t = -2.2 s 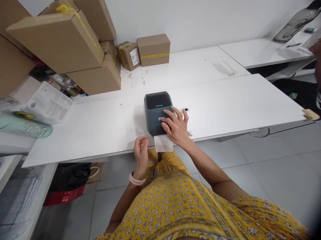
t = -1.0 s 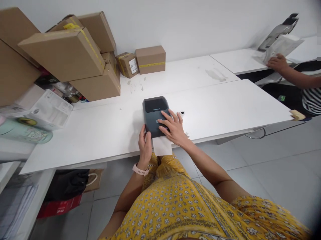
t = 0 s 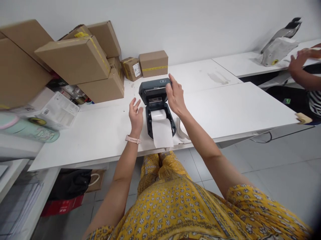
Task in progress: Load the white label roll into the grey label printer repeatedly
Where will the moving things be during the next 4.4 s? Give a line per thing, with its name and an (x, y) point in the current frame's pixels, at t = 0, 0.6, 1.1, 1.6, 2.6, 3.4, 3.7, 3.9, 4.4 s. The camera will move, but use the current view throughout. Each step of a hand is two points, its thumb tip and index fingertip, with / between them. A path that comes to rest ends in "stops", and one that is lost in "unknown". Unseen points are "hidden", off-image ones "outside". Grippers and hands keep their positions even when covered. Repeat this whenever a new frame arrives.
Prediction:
large white label roll: (159, 116) (159, 116) (158, 116) (163, 109) (192, 106) stops
small white label roll: (183, 116) (183, 116) (183, 116) (183, 116) (183, 116) (177, 111) (178, 114) (181, 110) (158, 120)
left hand: (144, 105)/(136, 98) (151, 114)/(144, 107) (149, 114)/(144, 107) (149, 114)/(143, 106) (149, 114)/(144, 106) (149, 114)/(146, 107) stops
right hand: (168, 86)/(167, 72) (157, 69)/(161, 54) (160, 121)/(152, 112) (169, 118)/(155, 107) (202, 109)/(199, 101) (172, 116)/(171, 113) (169, 119)/(169, 110) (173, 115)/(176, 106) (160, 119)/(154, 117)

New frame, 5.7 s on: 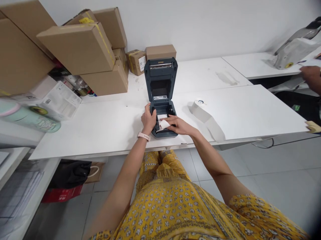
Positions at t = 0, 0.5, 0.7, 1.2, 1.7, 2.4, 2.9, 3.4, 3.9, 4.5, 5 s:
grey label printer: (161, 101) (161, 102) (161, 101) (162, 101) (162, 103) (164, 114) stops
left hand: (154, 110)/(151, 104) (155, 110)/(151, 104) (156, 110)/(151, 104) (158, 112)/(151, 104) (166, 132)/(147, 122) (168, 135)/(153, 123) (166, 137)/(154, 124) (166, 136)/(155, 124) (159, 132)/(153, 128) (173, 137)/(174, 143) (145, 138)/(147, 140)
right hand: (165, 127)/(160, 128) (167, 131)/(159, 130) (168, 133)/(160, 132) (168, 136)/(161, 136) (186, 62)/(179, 56) (179, 122)/(170, 113) (177, 130)/(169, 122) (178, 130)/(169, 124) (179, 125)/(169, 123) (176, 125)/(165, 122) (167, 121)/(164, 123)

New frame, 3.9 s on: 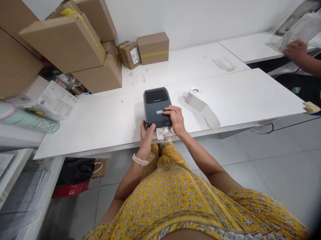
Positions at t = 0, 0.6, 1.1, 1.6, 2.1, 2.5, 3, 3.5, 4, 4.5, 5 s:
grey label printer: (157, 107) (157, 107) (156, 105) (158, 105) (156, 97) (155, 94) stops
large white label roll: (194, 95) (194, 95) (194, 95) (194, 95) (194, 95) (194, 95) (194, 95) (194, 95) (194, 95) (195, 94) (173, 99)
small white label roll: (158, 109) (158, 109) (158, 109) (158, 109) (158, 109) (158, 109) (158, 109) (174, 98) (181, 101) (178, 103) (178, 103)
left hand: (154, 123)/(148, 120) (167, 127)/(170, 134) (141, 131)/(143, 132) (151, 121)/(145, 112) (141, 93)/(135, 86) (154, 108)/(145, 96) (150, 110)/(144, 97) (148, 111)/(146, 98) (148, 111)/(146, 98) (149, 110)/(144, 97) (148, 111)/(144, 97)
right hand: (172, 115)/(162, 114) (169, 115)/(159, 113) (160, 112)/(157, 115) (174, 117)/(171, 106) (167, 70)/(165, 57) (156, 46)/(158, 37) (158, 109)/(155, 111) (174, 102)/(168, 93) (181, 108)/(180, 96) (196, 98)/(196, 87) unknown

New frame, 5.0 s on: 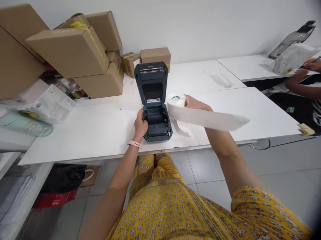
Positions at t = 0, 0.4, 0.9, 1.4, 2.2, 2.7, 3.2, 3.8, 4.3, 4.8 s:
grey label printer: (154, 105) (153, 105) (154, 105) (155, 106) (154, 108) (153, 107) (153, 109) (155, 120) stops
large white label roll: (171, 112) (154, 115) (155, 117) (155, 117) (156, 118) (155, 118) (155, 118) hidden hidden hidden
left hand: (146, 122)/(142, 108) (146, 122)/(142, 108) (146, 122)/(142, 108) (146, 121)/(143, 108) (152, 125)/(144, 117) (154, 134)/(145, 126) (154, 138)/(146, 128) (141, 144)/(138, 136) unknown

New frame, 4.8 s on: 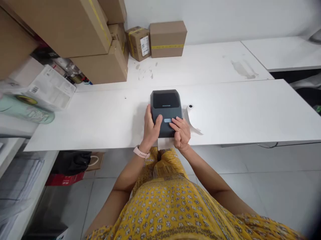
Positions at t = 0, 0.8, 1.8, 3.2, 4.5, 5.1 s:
grey label printer: (166, 113) (166, 116) (165, 113) (166, 114) (164, 98) (165, 98)
right hand: (177, 133)/(168, 122) (178, 133)/(171, 120) (165, 128)/(165, 122) (181, 129)/(183, 116) (176, 65)/(174, 54) (163, 118)/(158, 107)

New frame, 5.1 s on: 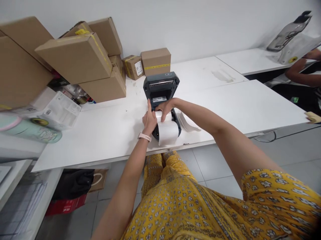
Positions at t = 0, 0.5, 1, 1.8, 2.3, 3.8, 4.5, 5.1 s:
large white label roll: (164, 116) (183, 103) (197, 107) (194, 108) stops
small white label roll: (180, 113) (180, 113) (180, 113) (180, 113) hidden (161, 119) stops
right hand: (162, 122)/(156, 114) (191, 114)/(174, 101) (199, 112)/(195, 102) (188, 121)/(185, 117) unknown

